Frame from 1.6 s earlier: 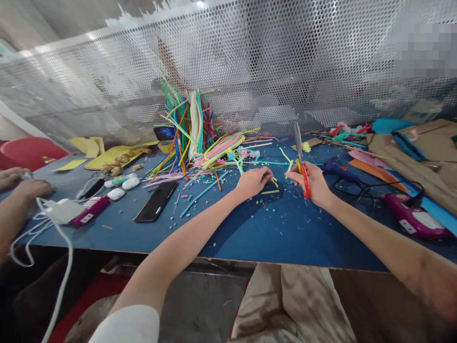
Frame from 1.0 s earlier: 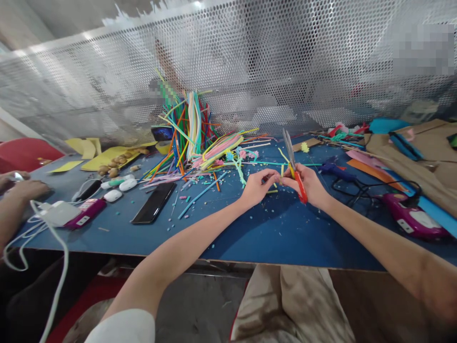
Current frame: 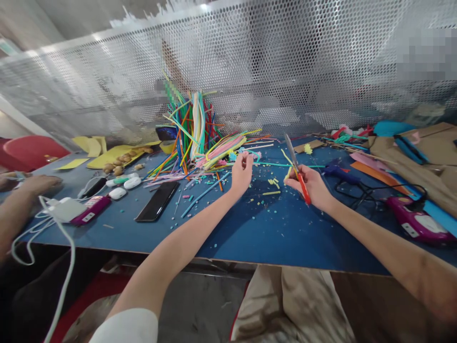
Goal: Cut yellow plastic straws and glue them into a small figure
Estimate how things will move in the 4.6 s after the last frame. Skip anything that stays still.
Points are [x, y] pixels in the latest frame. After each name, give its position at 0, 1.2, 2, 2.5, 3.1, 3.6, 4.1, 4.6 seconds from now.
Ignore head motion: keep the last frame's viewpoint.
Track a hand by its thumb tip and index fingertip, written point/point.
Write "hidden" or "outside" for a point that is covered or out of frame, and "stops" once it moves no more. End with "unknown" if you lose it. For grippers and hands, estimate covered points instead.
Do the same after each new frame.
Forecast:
short yellow straw piece: [288, 172] [284, 175] [287, 172] [287, 177] [288, 176] [286, 180] [285, 181] [285, 184]
left hand: [254, 154]/[253, 159] [283, 185]/[284, 185] [288, 184]/[287, 188] [289, 188]/[287, 188] [288, 186]/[287, 186] [286, 187]/[285, 186] stops

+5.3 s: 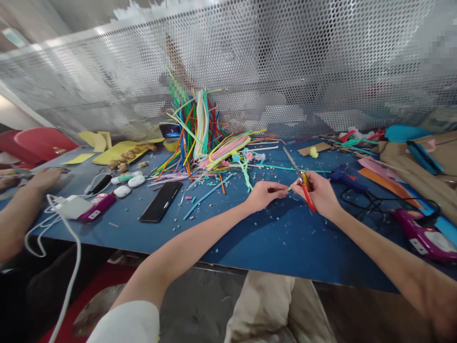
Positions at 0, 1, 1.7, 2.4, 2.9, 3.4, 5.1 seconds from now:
scissors with red and yellow handles: [301, 177] [303, 178] [309, 175] [300, 189] [301, 189] [299, 190] [301, 162]
short yellow straw piece: [289, 188] [290, 189] [273, 165] [281, 170] [282, 172] [285, 173] hidden
left hand: [288, 194]/[290, 190] [289, 194]/[287, 193] [273, 172]/[275, 172] [280, 179]/[283, 179] [280, 179]/[284, 180] [283, 181]/[284, 182] [274, 184]/[275, 184]
right hand: [293, 188]/[299, 186] [293, 189]/[300, 185] [296, 185]/[300, 181] [292, 200]/[299, 197] [293, 201]/[300, 197] [292, 203]/[298, 197] [312, 166]/[311, 158]

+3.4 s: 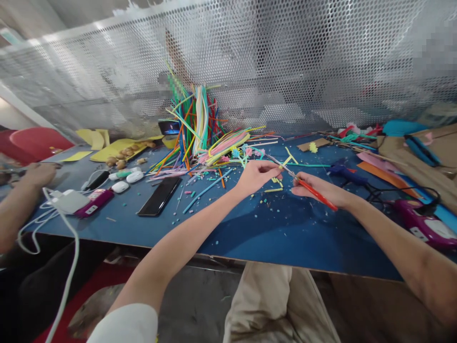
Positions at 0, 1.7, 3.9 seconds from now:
scissors with red and yellow handles: [298, 180] [300, 157] hidden
short yellow straw piece: [285, 163] hidden [285, 178]
left hand: [283, 171]/[284, 173] [274, 176]/[274, 177] [288, 183]/[285, 184]
right hand: [292, 193]/[298, 188] [311, 160]/[310, 152] unknown

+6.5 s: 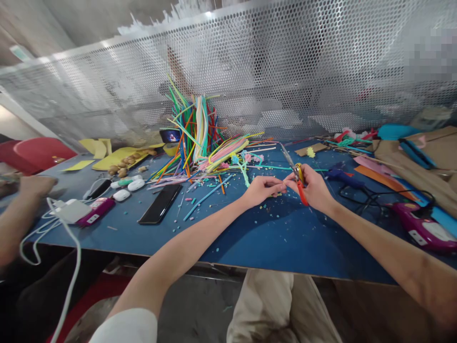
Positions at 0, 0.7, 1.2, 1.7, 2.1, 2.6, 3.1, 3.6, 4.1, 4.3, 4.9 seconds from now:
scissors with red and yellow handles: hidden [295, 174] [296, 176] [292, 182] [293, 184] [299, 163] [299, 171] stops
left hand: [286, 188]/[288, 189] [286, 187]/[286, 190] [275, 172]/[272, 175] [277, 175]/[274, 178] [277, 175]/[274, 178] [275, 176]/[272, 178] [271, 182]/[278, 178] [275, 187]/[279, 182] [276, 187]/[282, 182] [274, 186]/[280, 180] [266, 180]/[268, 180]

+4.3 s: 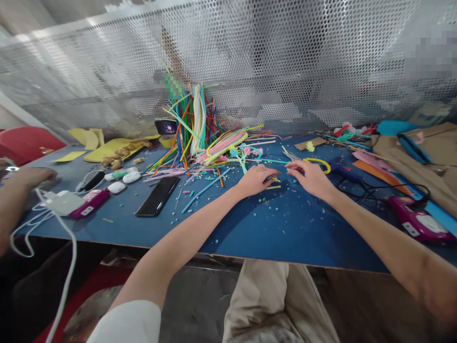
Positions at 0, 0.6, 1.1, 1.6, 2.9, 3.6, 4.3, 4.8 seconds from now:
long yellow straw: [287, 152] [287, 152] [287, 152] hidden [337, 140] [313, 150] [298, 156] [268, 149]
left hand: [273, 179]/[279, 174] [265, 173]/[267, 173] [266, 176]/[268, 176] [267, 177]/[267, 176] [299, 192]/[307, 179] [295, 187]/[292, 176] [291, 181]/[294, 181] [281, 171]/[282, 172]
right hand: [291, 171]/[287, 169] [300, 164]/[300, 164] [296, 152]/[295, 152] [283, 149]/[283, 145] [355, 137]/[355, 136] unknown

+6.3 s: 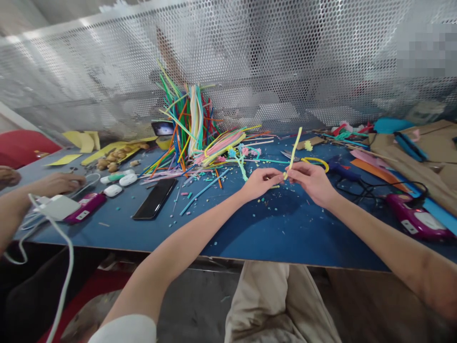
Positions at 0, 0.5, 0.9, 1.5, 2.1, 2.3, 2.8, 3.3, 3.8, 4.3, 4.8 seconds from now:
scissors with red and yellow handles: [302, 161] [302, 161] [302, 161] [302, 161] [302, 161] [300, 166] [298, 160] hidden [302, 171] [292, 177] [289, 179]
long yellow straw: [293, 152] [297, 153] [296, 154] [294, 156] [273, 142] [273, 141] [272, 138] [268, 130] [277, 132] [280, 134] [295, 145]
left hand: [285, 177]/[286, 181] [286, 179]/[288, 183] [288, 181]/[287, 186] [287, 180]/[288, 180] [272, 165]/[274, 168] [271, 164]/[272, 166] [269, 162]/[270, 163] [264, 157]/[265, 160] [263, 158]/[263, 161] [265, 158]/[265, 161] [271, 166]/[271, 169]
right hand: [290, 172]/[289, 171] [287, 176]/[288, 174] [287, 176]/[287, 174] [286, 176]/[286, 174] [308, 169]/[306, 162] [306, 168]/[308, 161] [301, 168]/[308, 156] [295, 174]/[299, 173] [292, 184]/[295, 180] [287, 189]/[291, 182] [285, 191]/[288, 187]

